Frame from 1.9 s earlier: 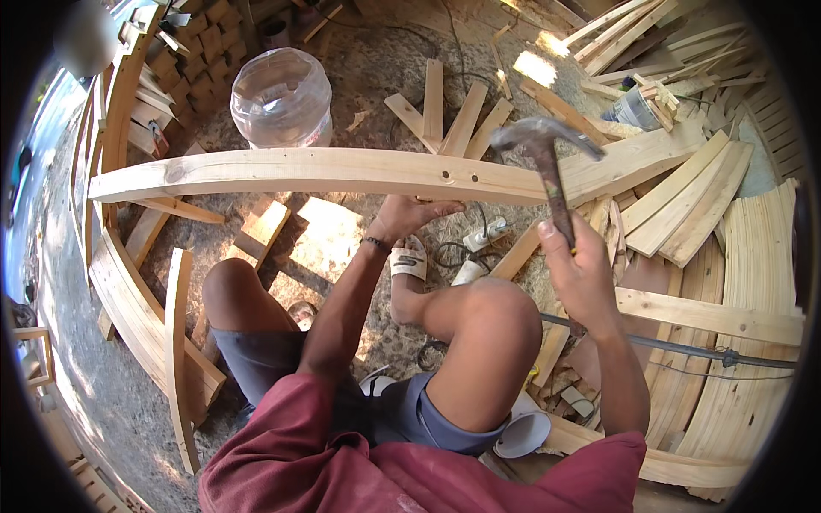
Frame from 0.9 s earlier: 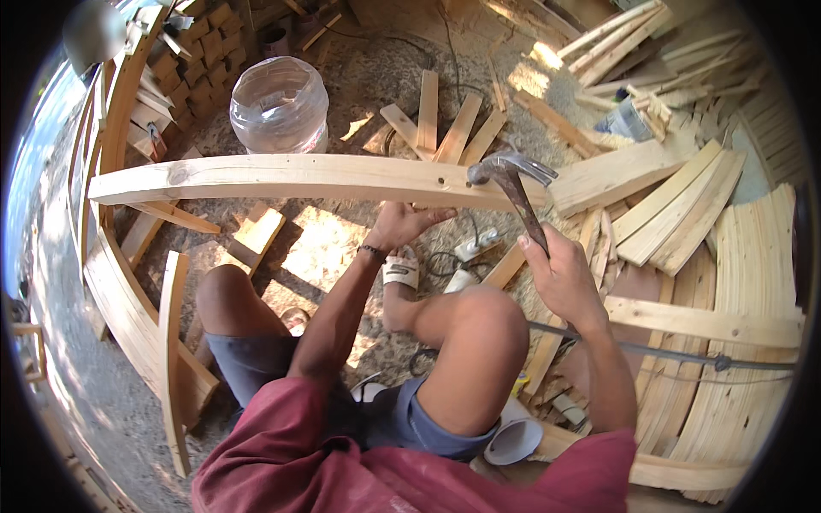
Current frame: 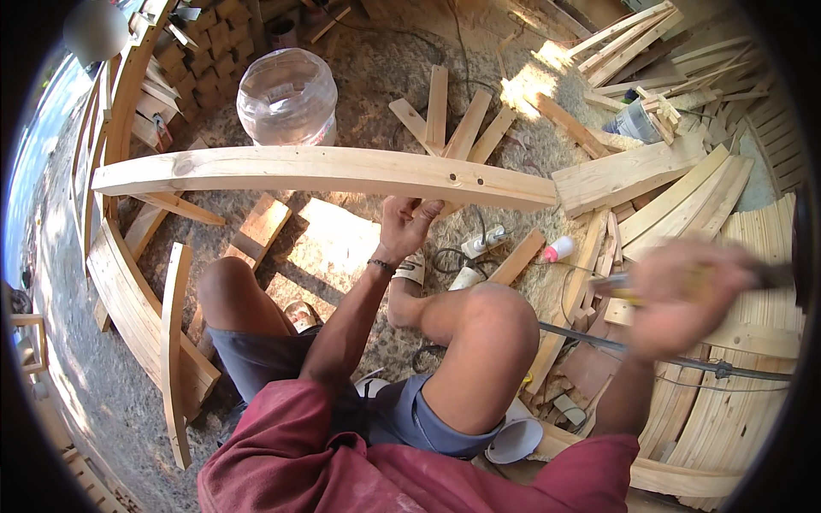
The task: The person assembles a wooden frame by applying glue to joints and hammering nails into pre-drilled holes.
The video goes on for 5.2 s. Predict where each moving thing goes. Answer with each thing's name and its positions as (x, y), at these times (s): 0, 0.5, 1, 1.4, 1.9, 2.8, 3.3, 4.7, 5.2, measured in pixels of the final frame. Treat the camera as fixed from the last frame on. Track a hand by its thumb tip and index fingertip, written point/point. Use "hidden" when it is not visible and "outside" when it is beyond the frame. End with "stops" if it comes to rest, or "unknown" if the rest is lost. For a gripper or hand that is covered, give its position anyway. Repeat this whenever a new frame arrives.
claw hammer: (757, 276) (741, 218) (490, 297) (431, 349) (436, 353) hidden hidden hidden hidden
curved wooden frame with two legs: (327, 168) (325, 172) (363, 160) (385, 158) (351, 157) (339, 161) (328, 161) (268, 164) (352, 170)
left hand: (441, 202)/(437, 191) (439, 204)/(438, 195) (417, 188)/(417, 177) (406, 184)/(400, 170) (374, 190)/(370, 186) (324, 299)/(325, 301) (329, 328)/(334, 325) (421, 163)/(423, 152) (406, 160)/(411, 149)
right hand: (712, 280)/(665, 265) (638, 263)/(615, 254) (479, 318)/(479, 322) (428, 375)/(433, 372) (438, 372)/(445, 369) (505, 179)/(517, 148) (495, 190)/(512, 157) (507, 275)/(526, 266) (414, 341)/(420, 336)

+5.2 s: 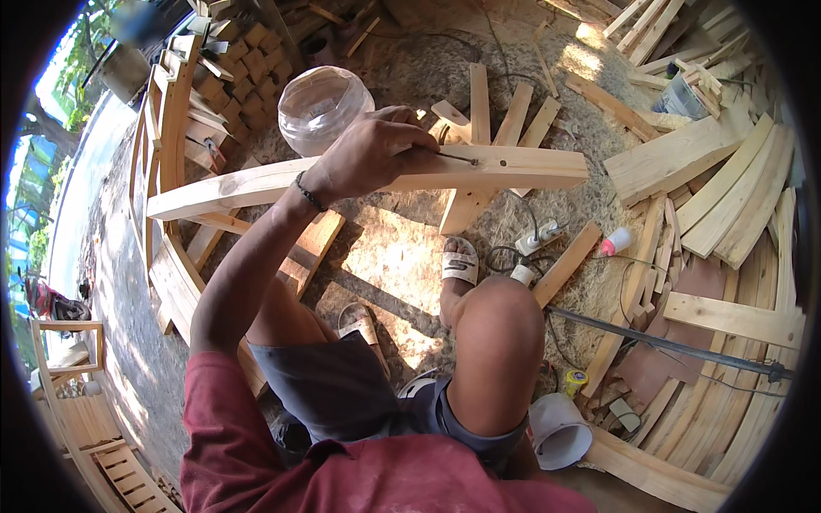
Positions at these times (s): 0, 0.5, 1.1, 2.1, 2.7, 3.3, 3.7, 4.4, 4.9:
claw hammer: hidden (593, 276) (729, 65) (594, 160) (596, 190) hidden (635, 152) (763, 197) (539, 176)
curved wooden frame with two legs: (378, 174) (372, 176) (352, 179) (363, 172) (378, 180) (374, 181) (368, 188) (375, 175) (357, 161)
long metal nail: (454, 156) (455, 158) (444, 159) (454, 153) (483, 158) (485, 158) (480, 165) (487, 151) hidden
left hand: (429, 160)/(433, 148) (426, 159)/(436, 151) (422, 164)/(426, 152) (428, 153)/(435, 146) (457, 156)/(465, 149) (462, 157)/(470, 150) (456, 161)/(463, 154) (467, 148)/(467, 140) (301, 130)/(313, 102)
right hand: (471, 341)/(478, 335) (579, 322)/(572, 299) (722, 173)/(697, 166) (597, 205)/(586, 232) (599, 222)/(582, 248) unknown

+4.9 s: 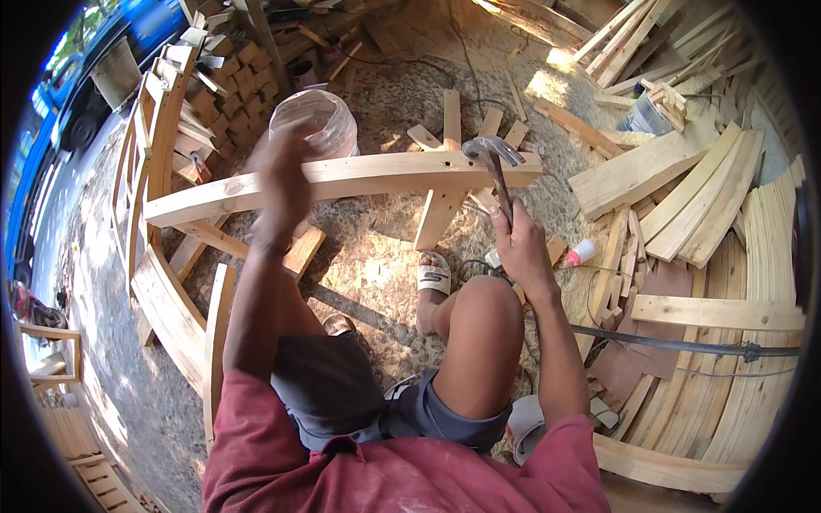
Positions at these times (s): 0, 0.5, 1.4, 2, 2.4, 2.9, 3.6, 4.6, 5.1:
claw hammer: (502, 190) (499, 181) (516, 178) (696, 222) (635, 207) (578, 210) (564, 215) (543, 217) (526, 222)
curved wooden frame with two legs: (346, 176) (329, 175) (313, 174) (310, 178) (188, 211) (120, 220) (271, 211) (308, 210) (303, 207)
left hand: (299, 147)/(312, 123) (207, 233)/(215, 222) (183, 209)/(203, 198) (99, 122)/(123, 101) unknown
right hand: (498, 211)/(501, 204) (494, 207)/(496, 208) (507, 206)/(509, 217) (681, 230)/(664, 233) (625, 223)/(606, 228) (569, 229)/(555, 240) (554, 229)/(545, 244) (527, 239)/(519, 251) (513, 255)/(508, 255)

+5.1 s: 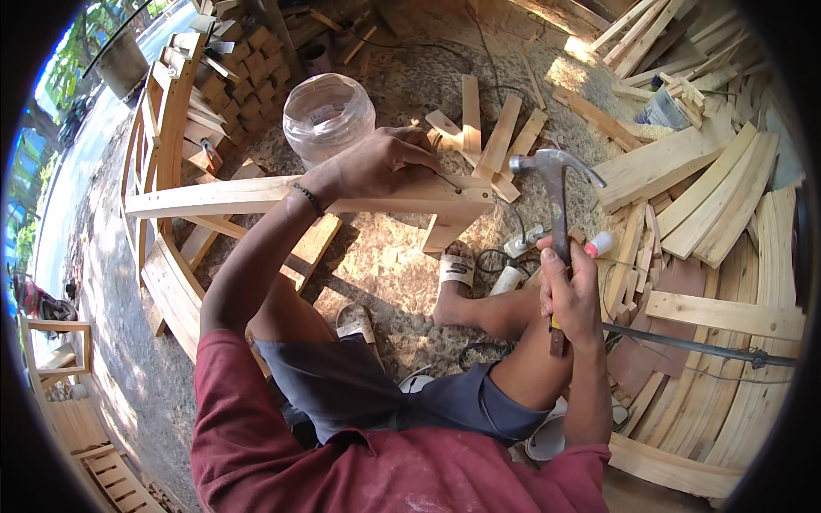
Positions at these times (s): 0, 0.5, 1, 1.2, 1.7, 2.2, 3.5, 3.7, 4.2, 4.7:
claw hammer: (559, 221) (525, 218) (567, 150) (791, 253) (783, 215) (607, 205) (604, 174) (603, 168) (565, 215) (658, 312)
long metal nail: (448, 181) (446, 180) (444, 185) (448, 182) (446, 193) (450, 179) (472, 187) (479, 189) (477, 181) hidden
left hand: (426, 174)/(438, 172) (427, 177)/(438, 171) (424, 183)/(433, 177) (430, 180)/(438, 173) (421, 192)/(429, 186) (433, 176)/(440, 173) (453, 186)/(462, 180) (452, 186)/(463, 181) (457, 180)/(463, 174) (409, 176)/(418, 151)
right hand: (546, 254)/(539, 252) (530, 252)/(530, 248) (590, 212)/(581, 201) unknown

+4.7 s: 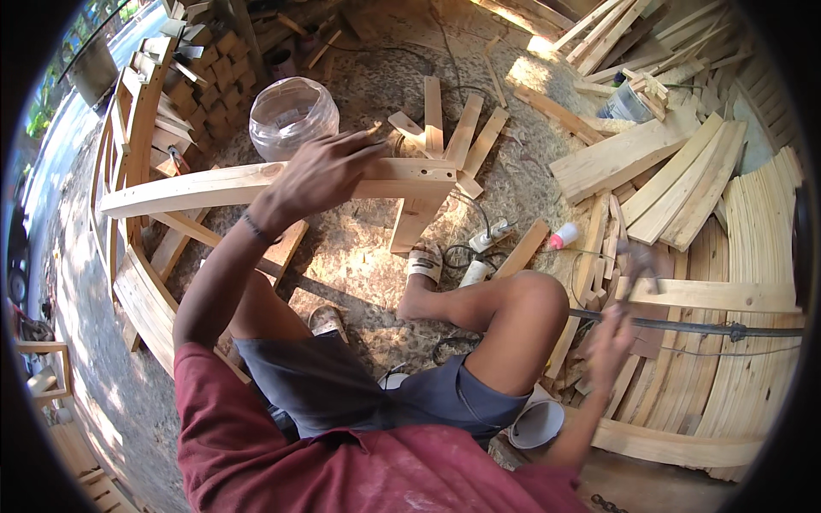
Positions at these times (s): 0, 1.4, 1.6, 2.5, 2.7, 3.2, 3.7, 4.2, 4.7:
curved wooden frame with two legs: (289, 182) (115, 269) (136, 251) (371, 248) (348, 276) (333, 277) (329, 277) (323, 274) (376, 256)
right hand: (611, 311)/(602, 318) (524, 114)/(528, 109) (355, 169)/(381, 135) (396, 256)/(383, 231) (395, 266)/(379, 248) (383, 268)/(364, 259) (372, 266)/(356, 254) (438, 202)/(430, 172) (487, 296)/(499, 295)

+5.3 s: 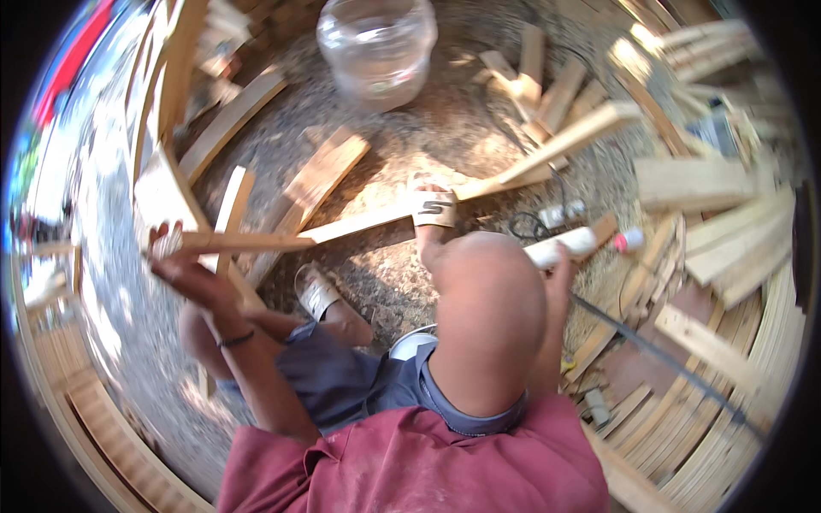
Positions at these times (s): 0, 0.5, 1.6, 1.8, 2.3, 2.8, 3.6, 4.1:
curved wooden frame with two legs: (410, 208) (345, 239) (353, 239) (351, 241) (350, 244) (354, 243) (390, 225) (400, 219)
large white glue bottle: (561, 248) outside (90, 193) (89, 193) (95, 183) (104, 172) (722, 64) (691, 75)
left hand: (153, 254)/(159, 230) (158, 267)/(170, 231) (178, 239)/(194, 217) (176, 240)/(191, 217) (173, 243)/(188, 218) (174, 244)/(189, 219) (162, 263)/(172, 233) (175, 254)/(183, 236)

